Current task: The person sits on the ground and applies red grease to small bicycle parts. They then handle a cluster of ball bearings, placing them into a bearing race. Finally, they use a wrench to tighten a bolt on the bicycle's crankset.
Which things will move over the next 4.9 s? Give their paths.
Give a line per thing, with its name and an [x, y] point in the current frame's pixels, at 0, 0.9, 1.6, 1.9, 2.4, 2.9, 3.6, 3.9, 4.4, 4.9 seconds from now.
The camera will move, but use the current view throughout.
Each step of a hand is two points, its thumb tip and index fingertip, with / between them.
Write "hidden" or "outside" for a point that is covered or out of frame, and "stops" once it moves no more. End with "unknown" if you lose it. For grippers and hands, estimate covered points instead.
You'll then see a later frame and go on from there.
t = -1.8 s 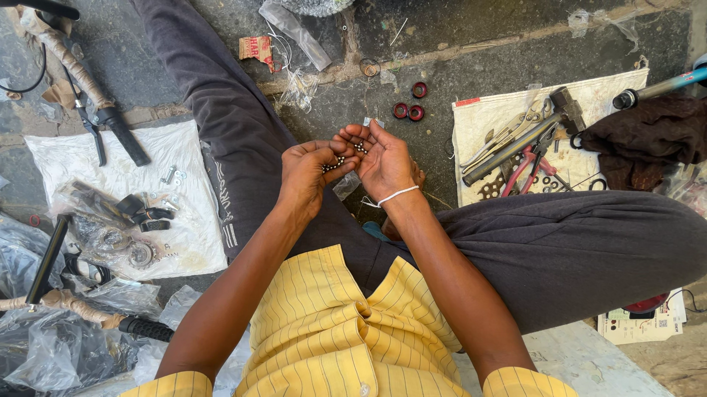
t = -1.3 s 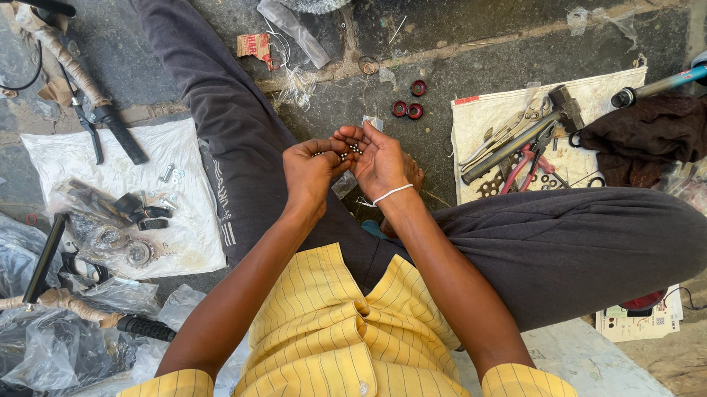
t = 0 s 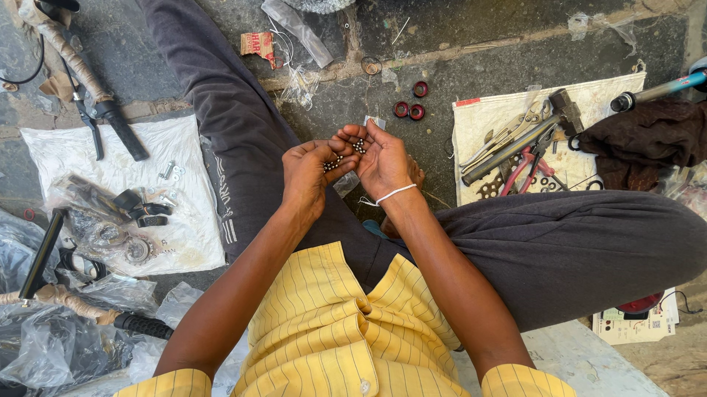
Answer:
red bearing cup: hidden hidden hidden hidden [369, 144] [380, 156] [377, 151] [378, 152] [374, 151] [373, 148]
left hand: [333, 149]/[341, 146] [345, 154]/[348, 146] [321, 133]/[340, 146] [327, 129]/[343, 142] [325, 135]/[337, 142] [338, 144]/[353, 152] [334, 140]/[347, 149] stops
right hand: [374, 119]/[349, 130] [369, 123]/[357, 134] [417, 124]/[426, 99] [384, 136]/[388, 115] [375, 138]/[378, 144] [359, 153]/[350, 147] [372, 174]/[350, 152] [366, 175]/[345, 151] [369, 176]/[344, 151] [366, 181]/[338, 150]

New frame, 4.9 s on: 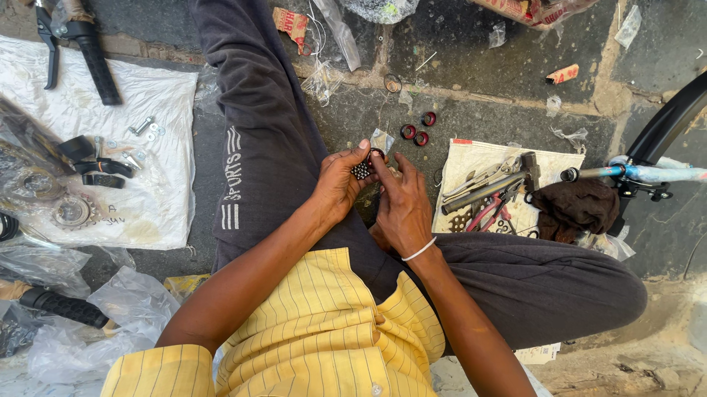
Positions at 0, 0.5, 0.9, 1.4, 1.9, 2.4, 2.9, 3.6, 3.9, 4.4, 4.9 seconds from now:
cluster of steel ball bearings: [360, 171] [358, 171] [358, 169] [351, 167] [341, 165] [361, 173] [376, 173] [371, 181] [376, 177] [369, 181] [366, 181]
red bearing cup: [376, 157] [372, 159] [371, 154] [368, 154] [383, 138] [397, 125] stops
left hand: [365, 142]/[374, 153] [363, 143]/[371, 154] [361, 140]/[368, 152] [360, 141]/[365, 151] [336, 141]/[349, 154] [362, 163]/[373, 160] [370, 169]/[379, 163] [373, 173]/[382, 167] [373, 173]/[382, 166] [374, 170]/[385, 169] [368, 172]/[379, 167]
right hand: [387, 191]/[374, 156] [394, 195]/[373, 159] [390, 194]/[374, 154] [375, 187]/[372, 151] [388, 135]/[401, 106] [400, 145]/[371, 146] [396, 149]/[373, 149] [419, 148]/[394, 149] [407, 148]/[385, 149] [409, 147]/[388, 150] [414, 148]/[392, 149]

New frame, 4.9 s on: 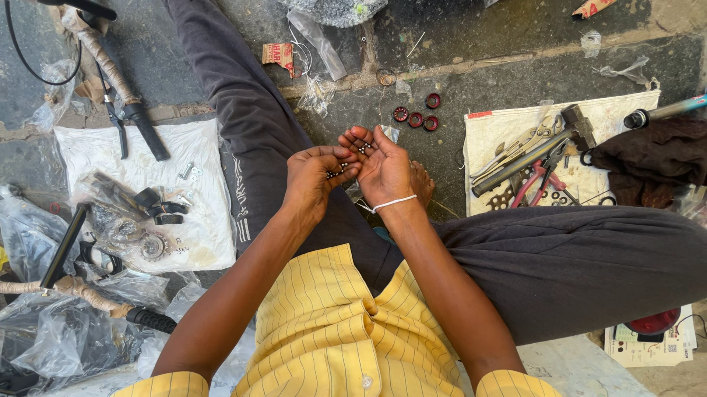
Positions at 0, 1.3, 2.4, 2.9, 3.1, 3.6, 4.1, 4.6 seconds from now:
cluster of steel ball bearings: [337, 170] [355, 155] [332, 167] [332, 166] [337, 157] [325, 148] stops
red bearing cup: [433, 100] [433, 100] [433, 100] [410, 116] [400, 122] [377, 138] stops
left hand: [337, 161]/[345, 153] [345, 158]/[351, 149] [336, 152]/[347, 150] [328, 140]/[344, 152] [329, 132]/[345, 142] [324, 125]/[332, 131] [325, 123]/[338, 132] [322, 121]/[333, 127]
right hand: [381, 125]/[357, 133] [379, 127]/[356, 135] [387, 121]/[375, 138] [422, 115]/[434, 102] [398, 115]/[405, 105] [365, 129]/[369, 132] [343, 134]/[334, 123] [354, 155]/[327, 129]

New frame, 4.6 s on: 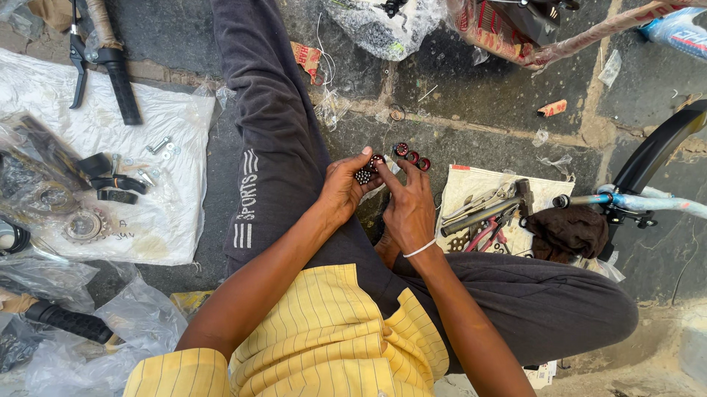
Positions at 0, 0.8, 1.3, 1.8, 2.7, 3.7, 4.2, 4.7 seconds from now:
cluster of steel ball bearings: [362, 176] [362, 172] [361, 171] [358, 173] [364, 189] [372, 197] [381, 195] [378, 203]
red bearing cup: [377, 162] [373, 159] [372, 159] [367, 161] hidden [416, 151] stops
left hand: [366, 150]/[373, 158] [366, 150]/[371, 157] [366, 149]/[370, 158] [362, 148]/[365, 159] [361, 178]/[373, 178] [375, 188]/[386, 184] [377, 192]/[386, 184] [379, 194]/[392, 188]
right hand: [396, 195]/[380, 164] [382, 198]/[383, 158] [371, 203]/[381, 159] [383, 197]/[375, 162] [417, 149]/[415, 151] [413, 174]/[390, 172] stops

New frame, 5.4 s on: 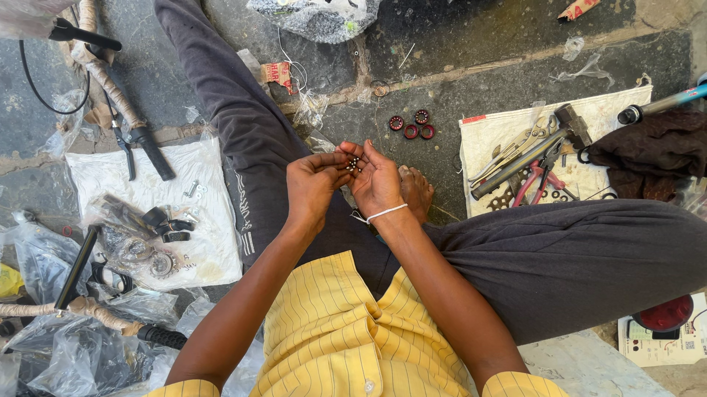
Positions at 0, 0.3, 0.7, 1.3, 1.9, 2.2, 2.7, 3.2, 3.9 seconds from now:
cluster of steel ball bearings: [349, 167] [332, 177] [340, 173] [335, 175] [342, 169] [343, 167] [337, 166] stops
red bearing cup: [426, 131] [426, 131] [426, 131] [426, 131] [417, 136] [361, 156] [354, 153] [349, 152] [350, 149]
left hand: [336, 169]/[346, 157] [335, 167]/[345, 158] [334, 169]/[343, 161] [333, 164]/[341, 157] [334, 142]/[349, 156] [342, 142]/[350, 151] [334, 139]/[346, 151] stops
right hand: [372, 140]/[347, 147] [376, 138]/[352, 145] [378, 137]/[354, 146] [392, 132]/[381, 149] [402, 143]/[412, 133] [356, 162]/[362, 142] [359, 148]/[352, 144] [353, 157]/[338, 142] [367, 177]/[335, 145]

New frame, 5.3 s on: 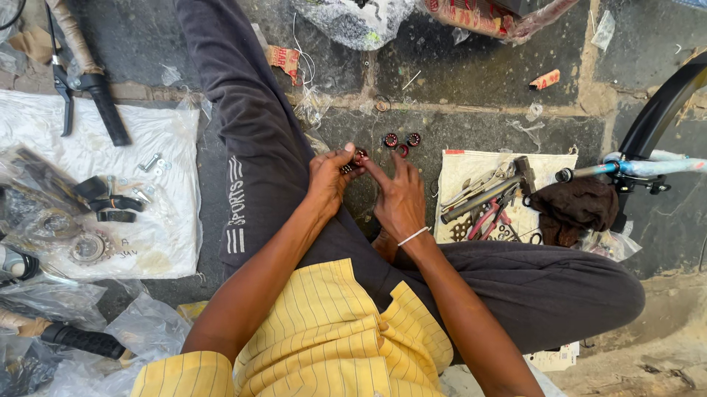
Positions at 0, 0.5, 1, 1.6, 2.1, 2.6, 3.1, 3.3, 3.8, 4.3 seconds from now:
cluster of steel ball bearings: [347, 169] [341, 177] [351, 175] [371, 171] [382, 178] [388, 169] [359, 166] stops
red bearing cup: [360, 156] hidden hidden [413, 156] stops
red bearing cup: [402, 150] [402, 150] [400, 151] hidden hidden [362, 167] stops
left hand: [352, 143]/[356, 153] [337, 147]/[351, 165] [347, 147]/[363, 164] [397, 168]/[397, 168] [413, 180]/[405, 176] [353, 152]/[360, 164] stops
right hand: [376, 182]/[371, 152] [405, 169]/[423, 150] [392, 161]/[406, 130] [404, 158]/[379, 155] [394, 155]/[378, 152] [382, 167]/[379, 160] [379, 181]/[366, 160] [381, 193]/[362, 164] [378, 192]/[362, 159] [375, 200]/[366, 166]

